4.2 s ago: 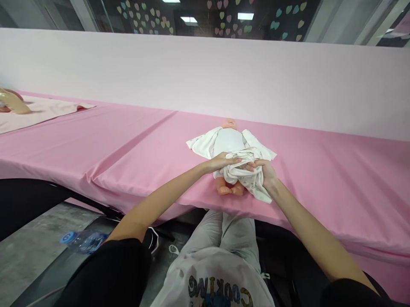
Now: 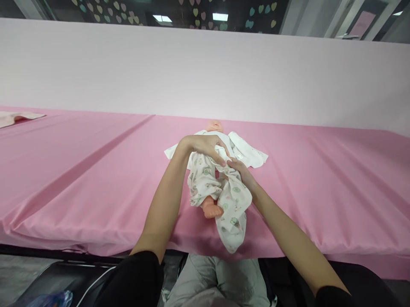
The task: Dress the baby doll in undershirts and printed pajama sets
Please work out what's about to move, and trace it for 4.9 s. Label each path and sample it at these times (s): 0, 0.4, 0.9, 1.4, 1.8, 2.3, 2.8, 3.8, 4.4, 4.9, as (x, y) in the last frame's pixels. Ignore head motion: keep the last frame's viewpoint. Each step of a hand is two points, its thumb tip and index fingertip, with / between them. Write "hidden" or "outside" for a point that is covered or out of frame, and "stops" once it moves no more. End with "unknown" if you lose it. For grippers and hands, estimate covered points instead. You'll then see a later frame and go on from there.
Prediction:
printed pajama pants: (220, 188) (220, 188) (219, 186) (222, 185) (218, 182) (220, 180) (217, 178) (224, 179) (220, 178) (217, 176)
left hand: (223, 165)/(230, 160) (221, 163)/(231, 160) (234, 147)/(215, 148) (243, 149)/(240, 149) (219, 162)/(224, 157) (222, 149)/(229, 146) (228, 163)/(231, 161) (237, 154)/(236, 154) (228, 164)/(233, 161) (232, 160)/(235, 157)
right hand: (226, 162)/(227, 166) (233, 155)/(233, 156) (227, 164)/(230, 163) (229, 162)/(227, 162) (235, 154)/(227, 155) (229, 161)/(230, 156) (229, 162)/(228, 158) (239, 153)/(231, 156) (235, 159)/(230, 158) (237, 157)/(231, 153)

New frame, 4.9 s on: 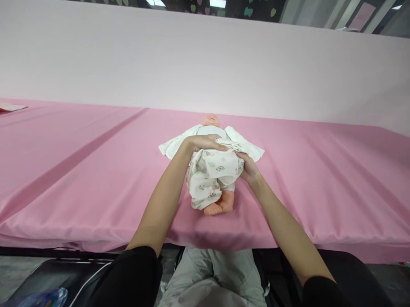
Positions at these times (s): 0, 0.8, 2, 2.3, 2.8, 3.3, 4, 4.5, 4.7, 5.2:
left hand: (228, 154)/(231, 152) (225, 156)/(236, 143) (224, 161)/(236, 148) (221, 160)/(238, 153) (219, 165)/(237, 155) (216, 163)/(233, 150) (209, 159)/(226, 144) (210, 157)/(225, 145) (211, 159)/(226, 148) (210, 163)/(216, 158)
right hand: (233, 152)/(227, 148) (230, 154)/(227, 151) (223, 162)/(224, 148) (222, 161)/(224, 150) (225, 165)/(220, 152) (232, 157)/(233, 171) (236, 197)/(236, 195) (239, 185)/(227, 171) (239, 168)/(228, 154) (233, 162)/(229, 157)

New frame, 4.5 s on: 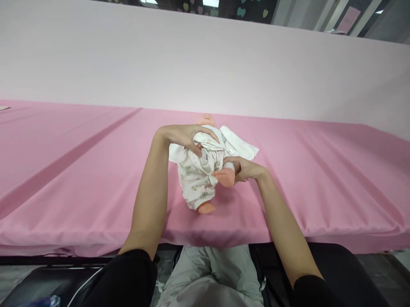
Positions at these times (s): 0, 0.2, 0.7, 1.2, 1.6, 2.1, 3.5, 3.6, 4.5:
printed pajama pants: (201, 169) (202, 170) (202, 172) (205, 171) (206, 171) (208, 173) (202, 172) (202, 171) (212, 175)
left hand: (205, 156)/(219, 144) (205, 158)/(220, 147) (205, 162)/(211, 157) (222, 154)/(222, 151) (224, 153)/(218, 153) (220, 156)/(229, 150) (228, 179)/(233, 168) (226, 177)/(232, 167) (253, 191)/(254, 183)
right hand: (234, 183)/(222, 170) (233, 167)/(222, 153) (228, 161)/(223, 155) (225, 168)/(223, 162) (225, 170)/(220, 160) (225, 177)/(218, 163) unknown

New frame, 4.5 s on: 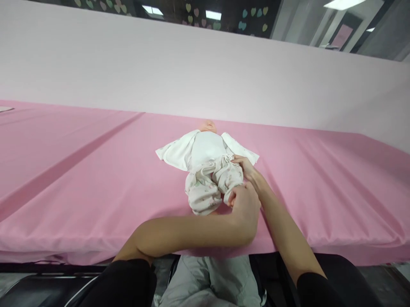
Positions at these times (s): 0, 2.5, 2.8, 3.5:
baby doll: (210, 163) (208, 155) (207, 158) (210, 161)
printed pajama pants: (214, 182) (209, 161) (206, 166) (210, 171)
left hand: (256, 199)/(256, 191) (192, 134)/(189, 141) (191, 133)/(187, 140) (198, 135)/(191, 140)
right hand: (232, 162)/(236, 162) (219, 137)/(215, 145) unknown

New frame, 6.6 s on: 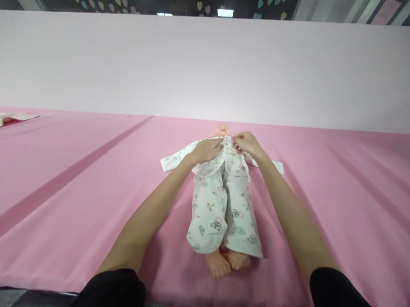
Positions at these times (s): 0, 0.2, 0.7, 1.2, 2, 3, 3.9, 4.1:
left hand: (223, 145)/(225, 143) (215, 140)/(218, 139) (220, 137)/(221, 138) (220, 140)/(223, 137) (218, 138)/(219, 135) (221, 147)/(221, 151) (227, 145)/(229, 146) (227, 145)/(228, 146)
right hand: (231, 138)/(232, 141) (222, 136)/(226, 140) (229, 136)/(226, 137) (229, 135)/(225, 137) (223, 139)/(222, 140) (226, 147)/(231, 147) (231, 148)/(230, 146) (230, 147)/(230, 146)

